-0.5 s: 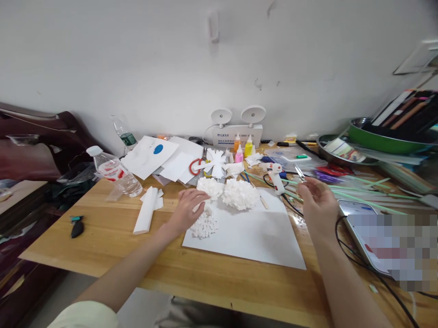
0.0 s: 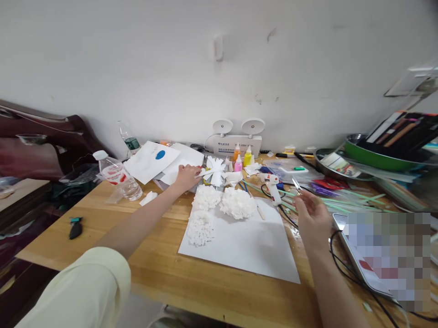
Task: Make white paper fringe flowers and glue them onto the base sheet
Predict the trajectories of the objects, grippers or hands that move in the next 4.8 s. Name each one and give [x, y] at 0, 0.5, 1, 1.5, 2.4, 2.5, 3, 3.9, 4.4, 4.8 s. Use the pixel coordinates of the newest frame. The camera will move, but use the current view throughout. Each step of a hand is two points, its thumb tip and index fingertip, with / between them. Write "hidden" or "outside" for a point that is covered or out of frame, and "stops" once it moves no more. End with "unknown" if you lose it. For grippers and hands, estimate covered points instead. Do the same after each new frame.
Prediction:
white paper strip: hidden [192, 176] [219, 251] [220, 247] [234, 251] [233, 250] [232, 243] [228, 250] [220, 241] [227, 226]
left hand: [202, 177]/[201, 176] [203, 168]/[203, 171] [236, 227]/[237, 229] [239, 247]/[239, 244] [239, 233]/[243, 230] [237, 227]/[242, 230] [237, 222]/[235, 224] [238, 224]/[235, 226] [234, 220]/[234, 226] [230, 221]/[232, 225]
right hand: [298, 198]/[301, 191] [290, 199]/[290, 193] [235, 215]/[235, 221] [235, 230]/[226, 224] [237, 223]/[231, 220] [238, 223]/[232, 217] [236, 222]/[233, 217] [236, 221]/[237, 222] stops

